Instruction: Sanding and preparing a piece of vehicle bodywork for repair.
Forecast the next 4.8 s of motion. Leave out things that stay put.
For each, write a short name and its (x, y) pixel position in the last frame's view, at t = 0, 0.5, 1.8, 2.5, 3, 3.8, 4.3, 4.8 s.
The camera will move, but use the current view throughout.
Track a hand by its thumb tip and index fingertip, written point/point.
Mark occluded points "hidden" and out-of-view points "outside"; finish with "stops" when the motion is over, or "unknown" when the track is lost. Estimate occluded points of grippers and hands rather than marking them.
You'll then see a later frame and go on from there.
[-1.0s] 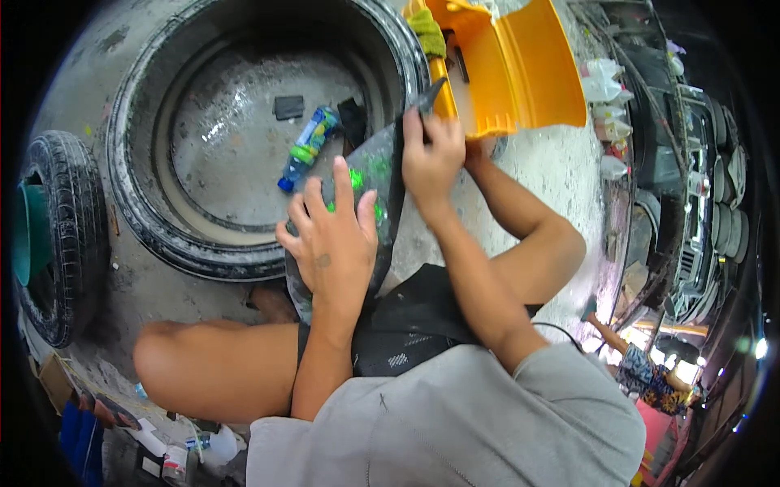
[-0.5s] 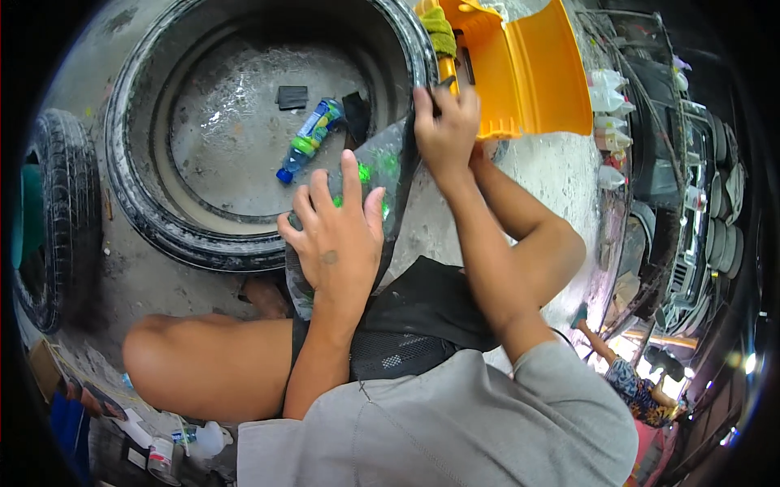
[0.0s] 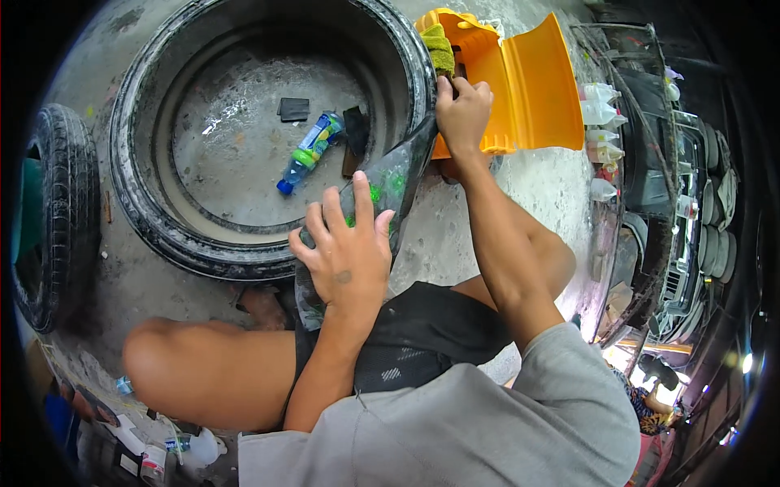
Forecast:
dark plastic body panel with green patches: (380, 195) (361, 198) (381, 188) (381, 195) (388, 189) (408, 190) (393, 193) (380, 209)
small dark folded sandpaper: (453, 88) (420, 131) (475, 64) (442, 96) (457, 85) (467, 95) (440, 176) (442, 119)
left hand: (381, 216)/(354, 176) (375, 216)/(347, 178) (373, 265)/(331, 202) (376, 260)/(337, 205) (382, 256)/(348, 187) (399, 254)/(373, 188) (391, 254)/(362, 189) (385, 255)/(350, 185)
right hand: (432, 85)/(442, 86) (409, 116)/(419, 113) (462, 62)/(461, 65) (424, 111)/(427, 106) (447, 87)/(450, 80) (448, 98)/(456, 97) (429, 148)/(435, 144) (427, 108)/(437, 104)

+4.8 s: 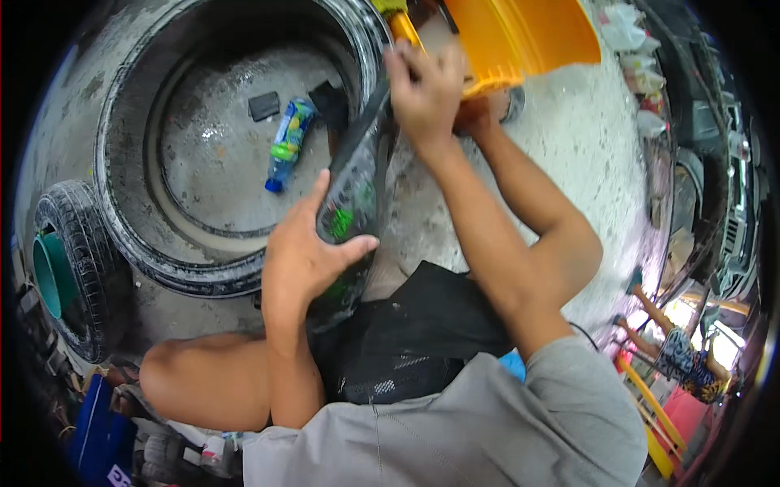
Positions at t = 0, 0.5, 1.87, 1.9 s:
dark plastic body panel with green patches: (357, 195) (342, 208) (368, 178) (366, 179)
small dark folded sandpaper: (412, 72) (382, 118) (426, 93) (419, 120)
left hand: (369, 246)/(320, 175) (360, 246)/(319, 183) (383, 237)/(337, 175) (381, 240)/(336, 179)
right hand: (389, 65)/(399, 56) (365, 104)/(377, 91) (407, 66)/(412, 57) (399, 95)/(404, 83)

